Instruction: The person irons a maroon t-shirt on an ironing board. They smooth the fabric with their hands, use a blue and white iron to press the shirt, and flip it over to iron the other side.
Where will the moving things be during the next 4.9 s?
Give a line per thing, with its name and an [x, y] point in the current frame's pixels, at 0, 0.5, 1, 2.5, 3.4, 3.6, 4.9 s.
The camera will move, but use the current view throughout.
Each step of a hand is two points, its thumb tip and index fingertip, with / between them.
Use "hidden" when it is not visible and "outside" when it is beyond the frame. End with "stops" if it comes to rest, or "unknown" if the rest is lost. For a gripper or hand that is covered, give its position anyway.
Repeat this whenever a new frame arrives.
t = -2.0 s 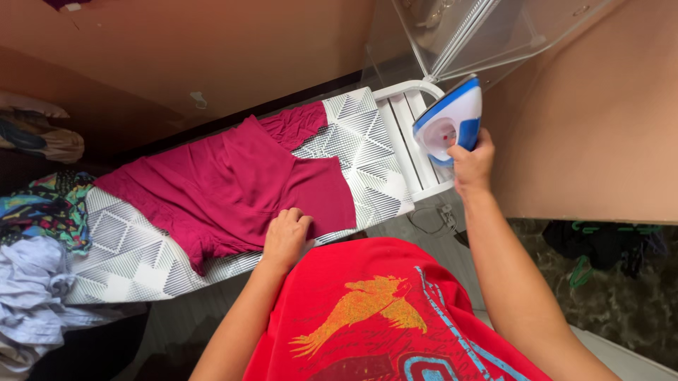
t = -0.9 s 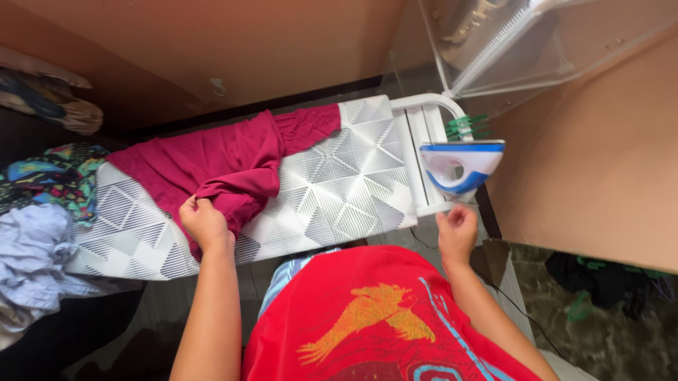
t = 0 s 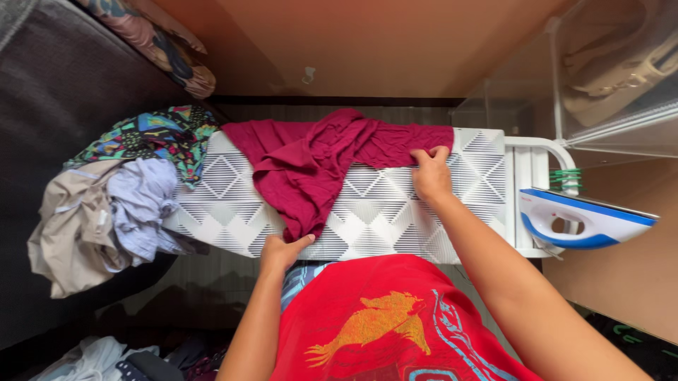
maroon t-shirt: [318, 159] [343, 144] [342, 142] [364, 176] [364, 194] [362, 193] [343, 182]
left hand: [310, 236]/[284, 240] [268, 144]/[278, 152] [327, 137]/[326, 108] [248, 189]/[252, 189] [246, 228]/[245, 229] [249, 230]/[241, 236] [235, 136]/[228, 143]
right hand: [415, 170]/[414, 154] [471, 119]/[469, 113] [447, 161]/[444, 160] [477, 230]/[479, 238] [469, 266]/[475, 265] [465, 265]/[473, 263] [457, 153]/[467, 153]

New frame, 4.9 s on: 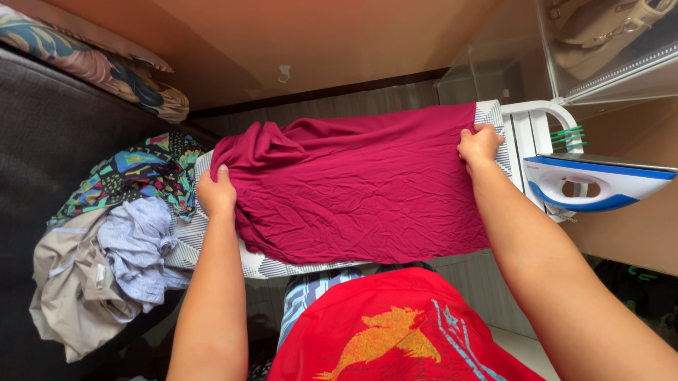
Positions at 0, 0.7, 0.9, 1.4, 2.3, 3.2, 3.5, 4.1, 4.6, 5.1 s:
maroon t-shirt: [350, 188] [361, 185] [361, 184] [355, 178] [362, 185] [364, 177] [357, 181] stops
blue and white iron: [593, 182] [593, 182] [593, 182] [593, 182] [593, 182] [593, 182] [593, 182] [587, 178] [543, 149] [439, 205]
left hand: [224, 166]/[218, 174] [244, 236]/[222, 235] [246, 235]/[215, 230] [258, 231]/[207, 224] [235, 131]/[220, 138] [247, 225]/[225, 223] [298, 224]/[279, 205] [355, 217]/[346, 197] [356, 217]/[347, 196] [365, 243]/[344, 197]
right hand: [463, 131]/[474, 128] [495, 226]/[509, 212] [499, 230]/[514, 219] [489, 194]/[502, 185] [479, 110]/[482, 117] [510, 216]/[518, 210] [545, 212]/[567, 219] [567, 191]/[585, 190] [546, 175]/[564, 166] [442, 211]/[439, 186]

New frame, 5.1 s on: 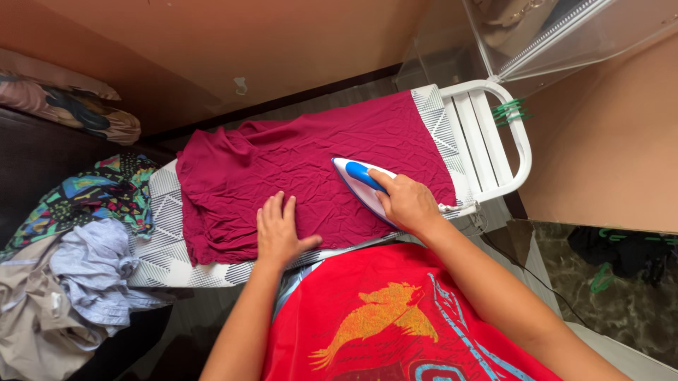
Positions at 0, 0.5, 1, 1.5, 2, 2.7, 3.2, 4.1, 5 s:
blue and white iron: [371, 187] [408, 139] [410, 141] [407, 145] [404, 141] [348, 170] [337, 173] [386, 143] [359, 141]
left hand: [317, 239]/[289, 197] [320, 245]/[290, 201] [319, 246]/[290, 203] [318, 247]/[289, 203] [317, 248]/[288, 204] [297, 239]/[281, 209] [297, 242]/[281, 210] stops
right hand: [378, 194]/[371, 171] [414, 130]/[421, 105] [414, 130]/[422, 105] [416, 141]/[412, 116] [413, 134]/[415, 111] [366, 170]/[354, 150] [356, 173]/[344, 153] [406, 143]/[395, 123] [376, 143]/[360, 130]

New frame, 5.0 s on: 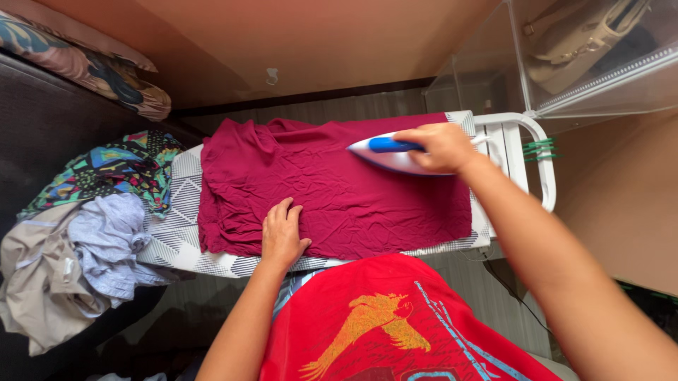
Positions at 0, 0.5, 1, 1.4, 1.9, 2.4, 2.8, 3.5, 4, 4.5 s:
blue and white iron: [397, 152] [347, 166] [325, 173] [352, 167] [360, 159] [330, 172] [316, 181] [525, 147] [573, 194] [529, 188]
left hand: [308, 241]/[299, 205] [306, 242]/[289, 211] [242, 235]/[204, 242] [220, 248]/[215, 241] [238, 246]/[239, 238] [226, 250]/[232, 251] [239, 246]/[211, 254] [428, 258]/[427, 240] [465, 237]/[463, 236] [457, 251]/[468, 240]
right hand: [410, 155]/[396, 138] [357, 166]/[342, 148] [333, 176]/[318, 158] [362, 165]/[348, 146] [370, 157]/[358, 138] [341, 171]/[324, 152] [326, 186]/[309, 172] [543, 150]/[563, 124] [591, 201]/[612, 180] [545, 195]/[555, 168]

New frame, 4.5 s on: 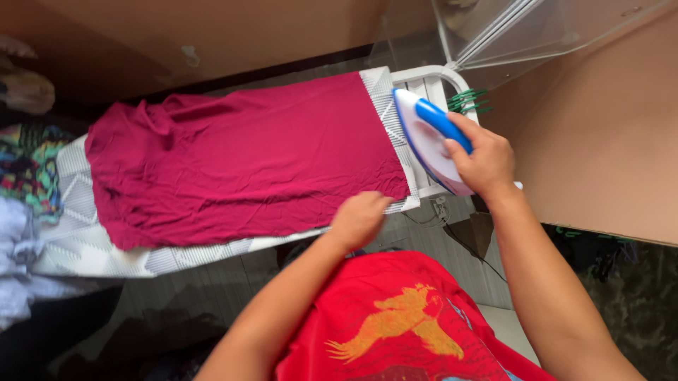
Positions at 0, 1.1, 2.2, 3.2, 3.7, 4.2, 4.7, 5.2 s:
blue and white iron: [432, 140] [308, 203] [283, 207] [384, 154] [393, 159] [382, 180] [289, 200] [326, 192]
left hand: [381, 214]/[390, 202] [206, 238]/[205, 242] [203, 253]/[197, 270] [323, 222]/[299, 180] [322, 223]/[298, 180] [306, 223]/[275, 183] [261, 236]/[218, 204] [236, 233]/[209, 206]
right hand: [447, 144]/[452, 115] [321, 209]/[309, 189] [295, 216]/[285, 195] [391, 149]/[398, 126] [402, 157]/[409, 134] [397, 185]/[388, 163] [291, 212]/[281, 189] [333, 195]/[333, 168]

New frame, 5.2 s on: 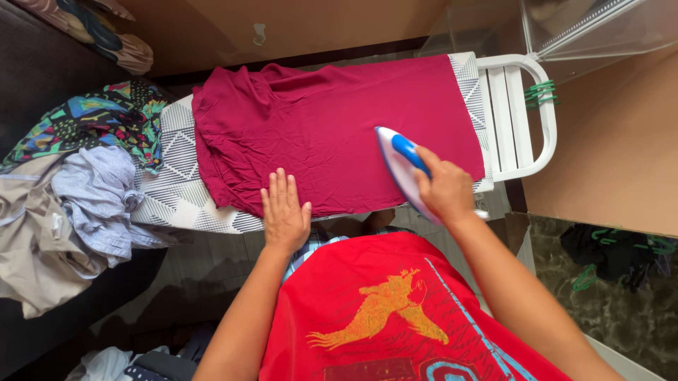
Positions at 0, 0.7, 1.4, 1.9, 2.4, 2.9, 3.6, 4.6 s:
blue and white iron: [408, 169] [358, 170] [349, 189] [354, 187] [376, 189] [330, 199] [303, 208] [273, 208]
left hand: [308, 204]/[287, 175] [236, 201]/[195, 199] [220, 211]/[209, 207] [220, 218]/[220, 211] [233, 217]/[221, 206] [235, 223]/[221, 202] [213, 202]/[205, 202] [194, 194]/[190, 196]
right hand: [414, 172]/[417, 147] [369, 176]/[361, 153] [364, 202]/[346, 185] [377, 200]/[355, 184] [391, 207]/[366, 198] [338, 221]/[315, 212] [307, 228]/[286, 218] [279, 226]/[253, 214]

